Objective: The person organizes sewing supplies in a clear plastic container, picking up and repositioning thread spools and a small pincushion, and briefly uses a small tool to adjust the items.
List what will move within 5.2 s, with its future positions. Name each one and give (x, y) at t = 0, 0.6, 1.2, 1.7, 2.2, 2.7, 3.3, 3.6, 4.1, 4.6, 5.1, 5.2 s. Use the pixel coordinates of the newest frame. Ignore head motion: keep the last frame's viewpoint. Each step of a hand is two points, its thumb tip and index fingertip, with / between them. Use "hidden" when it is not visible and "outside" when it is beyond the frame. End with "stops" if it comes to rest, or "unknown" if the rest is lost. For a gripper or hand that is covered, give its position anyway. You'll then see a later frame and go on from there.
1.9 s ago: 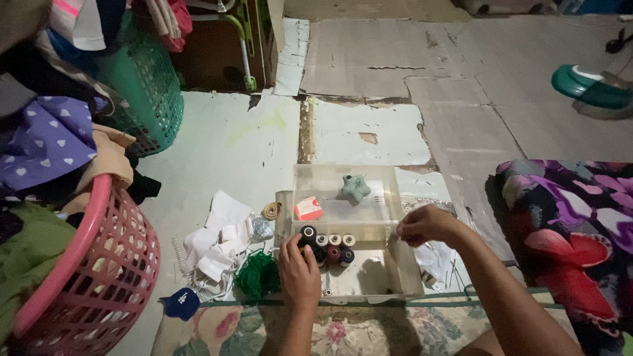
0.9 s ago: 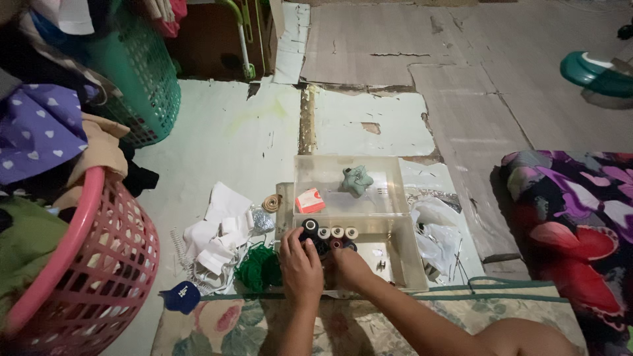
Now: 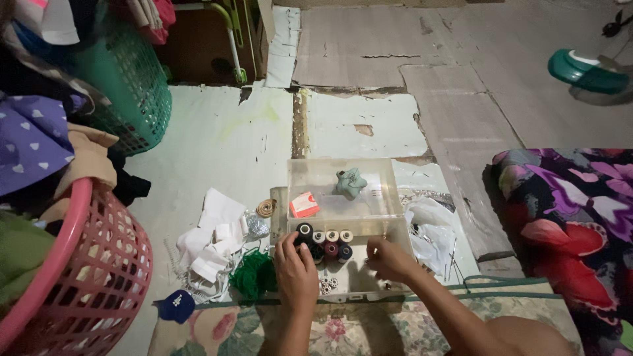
dark navy thread spool with white label: (344, 253) (344, 253) (344, 253) (344, 253) (344, 253) (344, 253) (344, 253) (344, 253) (344, 253) (356, 262) (342, 251) (343, 251)
right hand: (374, 264)/(376, 261) (344, 270)/(350, 272) (368, 264)/(366, 264) (362, 276)/(365, 275) (341, 266)/(341, 269) (327, 263)/(338, 266) (337, 277)/(327, 267) (340, 271)/(337, 265) (346, 273)/(348, 270) (363, 258)/(366, 252) (337, 256)/(356, 243) (336, 255)/(354, 241)

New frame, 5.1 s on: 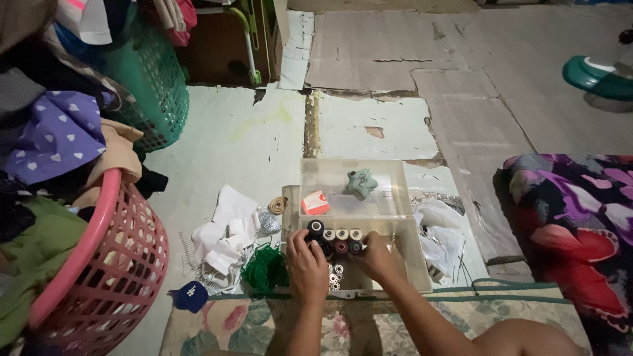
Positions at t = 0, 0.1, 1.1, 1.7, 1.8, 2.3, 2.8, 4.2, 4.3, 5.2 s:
pale green star-shaped pincushion: (361, 183) (361, 183) (362, 181) (364, 181) (366, 193) (372, 246) (372, 245) (366, 244) (366, 246) (363, 249)
left hand: (313, 240)/(306, 232) (313, 240)/(306, 232) (320, 244)/(307, 229) (322, 245)/(308, 229) (322, 244)/(308, 228) (346, 251)/(342, 233) (364, 255)/(345, 237) (361, 251)/(349, 235) (362, 251)/(348, 234) (360, 251)/(354, 238)
right hand: (348, 256)/(367, 243) (347, 256)/(365, 242) (363, 196)/(383, 174) (360, 199)/(378, 174) (361, 211)/(379, 185) (364, 257)/(381, 232) (367, 260)/(384, 233) (382, 243)/(384, 238) (381, 243)/(383, 237) (376, 233)/(373, 230)

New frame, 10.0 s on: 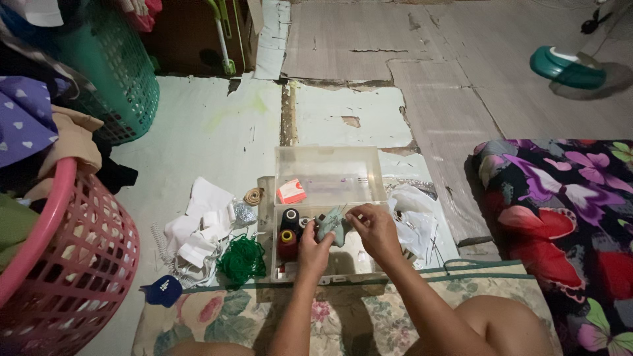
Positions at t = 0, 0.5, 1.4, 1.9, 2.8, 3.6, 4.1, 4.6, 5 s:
pale green star-shaped pincushion: (330, 226) (330, 227) (328, 225) (332, 225) (328, 222) (340, 228) (360, 254) (372, 258) (372, 258)
left hand: (332, 232)/(325, 222) (330, 232)/(323, 223) (331, 232)/(322, 220) (331, 231)/(322, 220) (328, 229)/(316, 220) (337, 234)/(328, 228) (348, 248)/(338, 226) (374, 234)/(370, 231) (378, 231)/(362, 213)
right hand: (348, 216)/(350, 215) (350, 231)/(352, 227) (339, 227)/(344, 226) (367, 260)/(371, 263) (402, 271)/(405, 280) (416, 225)/(415, 232) (382, 195)/(383, 203) (394, 180)/(393, 185) (396, 178)/(394, 183)

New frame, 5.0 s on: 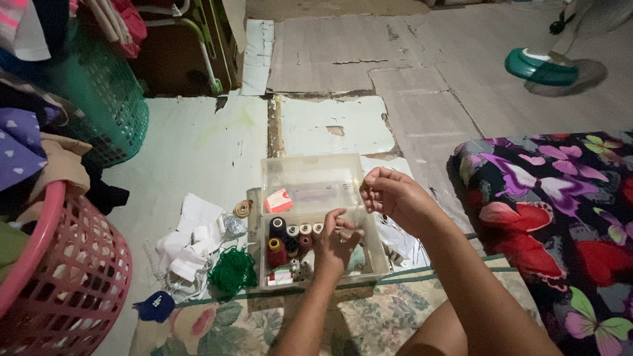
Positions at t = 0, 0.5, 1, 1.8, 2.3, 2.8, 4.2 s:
left hand: (362, 232)/(345, 215) (354, 232)/(353, 234) (345, 252)/(339, 256) (347, 283)/(331, 285) (340, 265)/(332, 266) (345, 273)/(334, 272) (343, 260)/(335, 267)
right hand: (371, 179)/(369, 184) (374, 176)/(373, 182) (390, 180)/(390, 184) (385, 201)/(389, 206) (352, 244)/(352, 235) (348, 252)/(351, 250) (354, 265)/(356, 260)

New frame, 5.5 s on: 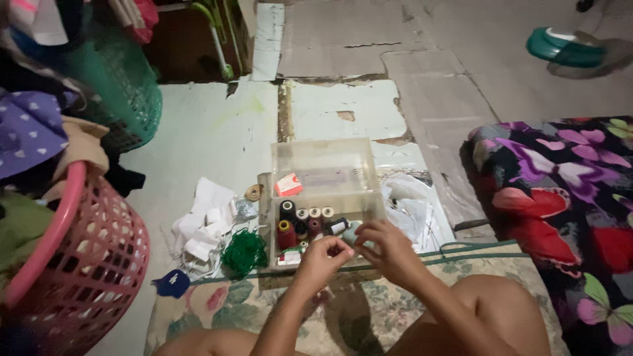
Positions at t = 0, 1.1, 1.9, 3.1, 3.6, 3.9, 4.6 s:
small dark thread snips: hidden (405, 234) (410, 201) (375, 260) (368, 253) (367, 245) (380, 237)
left hand: (351, 253)/(346, 254) (331, 239)/(331, 233) (337, 238)/(337, 222) (358, 255)/(367, 238) (360, 257)/(367, 234) (357, 255)/(364, 229) (364, 256)/(365, 221)
right hand: (359, 251)/(359, 245) (419, 234)/(408, 224) (409, 207)/(409, 204) (374, 245)/(371, 262) (373, 247)/(378, 262) (379, 241)/(368, 259) (367, 246)/(369, 250)

